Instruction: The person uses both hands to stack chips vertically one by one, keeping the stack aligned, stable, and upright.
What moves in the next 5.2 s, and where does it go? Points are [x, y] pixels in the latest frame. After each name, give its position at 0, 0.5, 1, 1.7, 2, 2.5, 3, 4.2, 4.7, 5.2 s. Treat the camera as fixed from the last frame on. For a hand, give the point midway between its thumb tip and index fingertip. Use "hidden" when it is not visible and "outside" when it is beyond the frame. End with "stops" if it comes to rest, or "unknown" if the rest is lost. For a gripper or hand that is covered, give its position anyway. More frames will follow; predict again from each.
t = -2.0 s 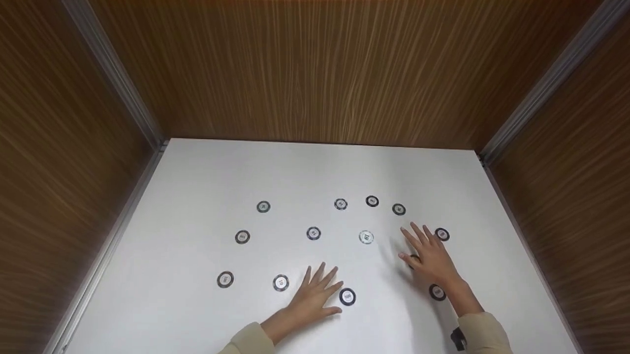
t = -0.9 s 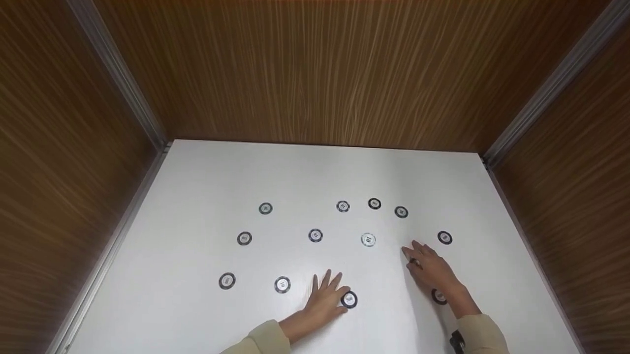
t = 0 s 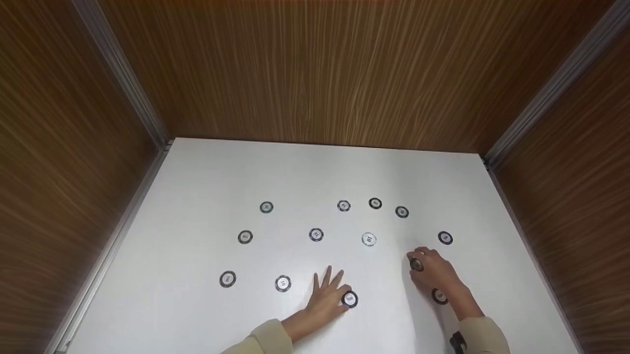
dark purple poker chip: [350, 299] [349, 299] [348, 298] [343, 286] [341, 280] [341, 278] [343, 272] stops
left hand: [354, 296] [354, 296] [353, 295] [348, 283] [345, 277] [345, 275] [348, 270] stops

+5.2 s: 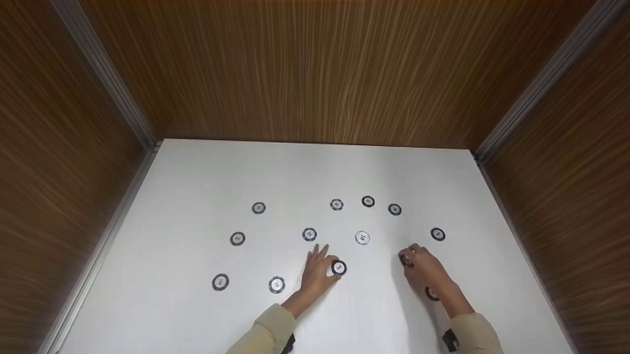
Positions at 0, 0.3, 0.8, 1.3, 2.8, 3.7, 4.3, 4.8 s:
dark green poker chip: [406, 261] [402, 259] [392, 258] [375, 259] [340, 264] stops
right hand: [408, 258] [404, 256] [392, 255] [374, 257] [343, 268] stops

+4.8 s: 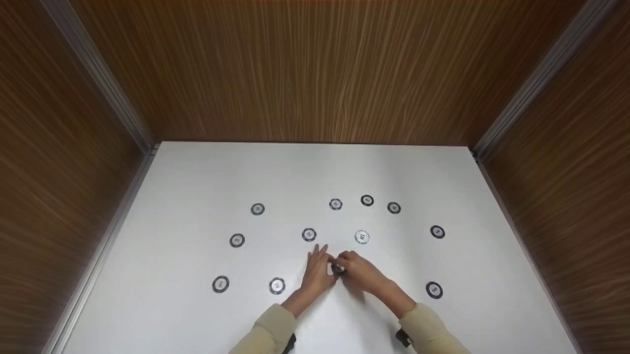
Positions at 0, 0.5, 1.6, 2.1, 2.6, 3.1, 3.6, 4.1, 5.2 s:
dark purple poker chip: [434, 290] [434, 290] [434, 290] [433, 289] [433, 289] [434, 290] [433, 289] [422, 281] [365, 261]
right hand: [341, 263] [341, 263] [347, 262] [398, 256] [432, 281] [435, 286] [433, 285] [421, 275] [365, 260]

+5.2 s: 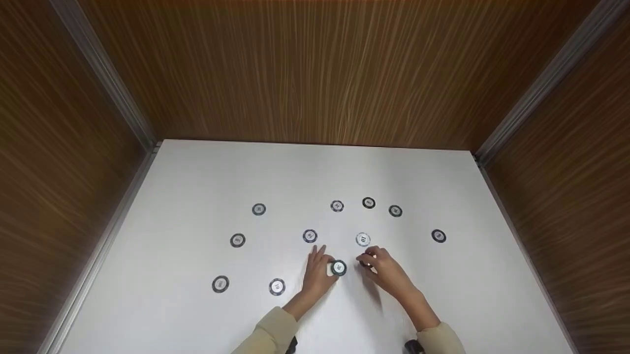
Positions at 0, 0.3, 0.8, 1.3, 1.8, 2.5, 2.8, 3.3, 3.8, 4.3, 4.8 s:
dark purple poker chip: [366, 264] [357, 261] [349, 259] [345, 259] [339, 264] stops
right hand: [366, 262] [357, 261] [348, 262] [343, 263] [340, 264] [338, 265] [339, 266] stops

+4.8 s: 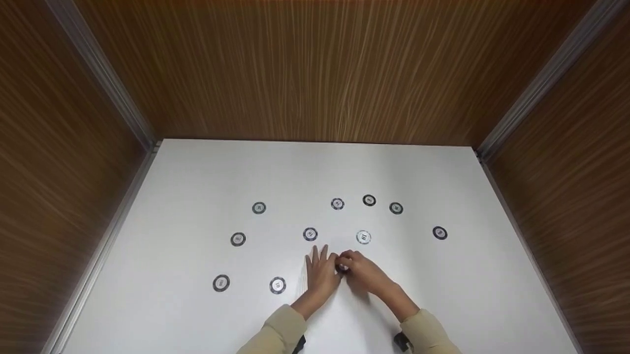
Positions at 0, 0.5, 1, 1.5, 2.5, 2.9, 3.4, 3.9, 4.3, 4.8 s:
right hand: [344, 264] [345, 264] [367, 248] [418, 231] [436, 231] [434, 228] [442, 227] [442, 228] [439, 230] [430, 233]

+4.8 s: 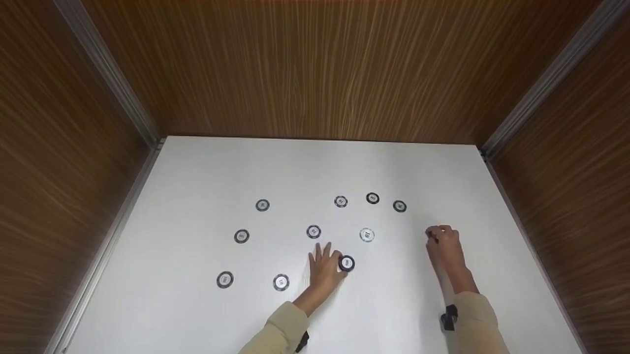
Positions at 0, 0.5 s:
right hand: [434, 231] [420, 232]

